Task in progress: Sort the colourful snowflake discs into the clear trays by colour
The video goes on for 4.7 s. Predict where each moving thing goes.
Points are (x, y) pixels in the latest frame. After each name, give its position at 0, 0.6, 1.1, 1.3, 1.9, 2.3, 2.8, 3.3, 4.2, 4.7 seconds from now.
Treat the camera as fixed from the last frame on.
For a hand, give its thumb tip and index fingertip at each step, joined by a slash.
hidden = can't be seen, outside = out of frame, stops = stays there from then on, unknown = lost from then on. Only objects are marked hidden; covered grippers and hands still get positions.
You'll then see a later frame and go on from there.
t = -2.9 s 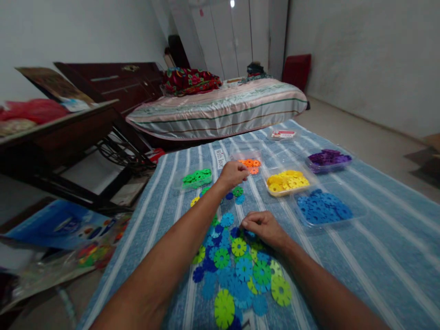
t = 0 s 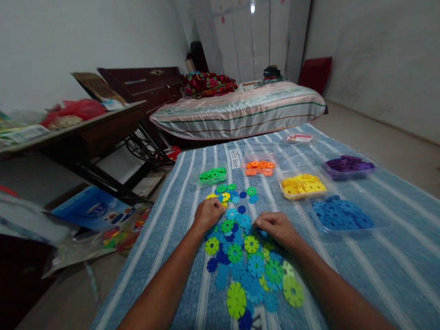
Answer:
yellow snowflake disc: (210, 196) (210, 196) (210, 196) (210, 196) (210, 196) (209, 201) (253, 177) hidden hidden hidden
yellow snowflake disc: (225, 196) (225, 196) (225, 196) (225, 196) (225, 196) (225, 196) (226, 196) (226, 196) (236, 196) hidden
left hand: (224, 208)/(221, 212) (272, 185)/(271, 184) (218, 208)/(223, 202) (216, 214)/(221, 209) (206, 206)/(206, 208) (208, 203)/(205, 202) (248, 179)/(247, 179) (225, 199)/(225, 198) (238, 193)/(234, 193) (241, 188)/(242, 189)

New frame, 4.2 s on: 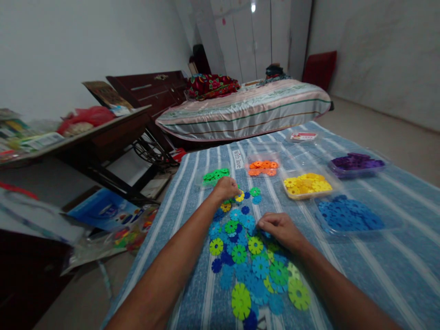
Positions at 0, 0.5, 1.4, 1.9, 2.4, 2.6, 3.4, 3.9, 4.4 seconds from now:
green snowflake disc: hidden hidden (235, 196) (235, 196) (235, 196) (235, 196) hidden hidden (247, 201)
left hand: (241, 193)/(237, 193) (245, 188)/(245, 189) (221, 232)/(226, 225) (213, 215)/(211, 216) (214, 216)/(210, 215) (215, 214)/(208, 214) (239, 189)/(241, 189) (237, 204)/(238, 194) (244, 207)/(247, 200)

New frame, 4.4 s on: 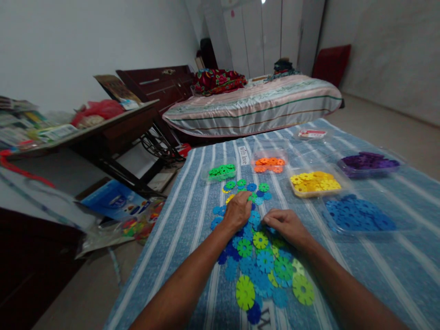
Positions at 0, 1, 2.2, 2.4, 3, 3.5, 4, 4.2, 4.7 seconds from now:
yellow snowflake disc: (230, 199) (230, 199) (231, 201) (231, 201) (249, 194) hidden hidden hidden hidden
left hand: (249, 202)/(252, 195) (233, 195)/(230, 197) (233, 206)/(229, 203) (232, 205)/(227, 202) (249, 191)/(246, 193) (266, 180)/(266, 180) (224, 190)/(228, 185) (226, 193)/(229, 187) (227, 194)/(231, 188)

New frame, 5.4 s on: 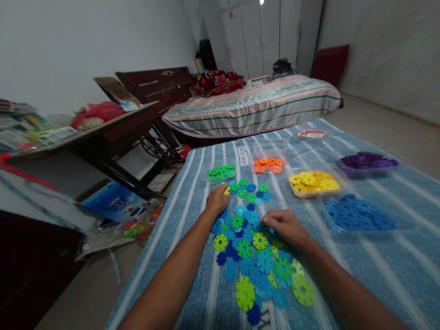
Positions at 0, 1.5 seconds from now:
left hand: (228, 196)/(230, 189) (266, 179)/(267, 178)

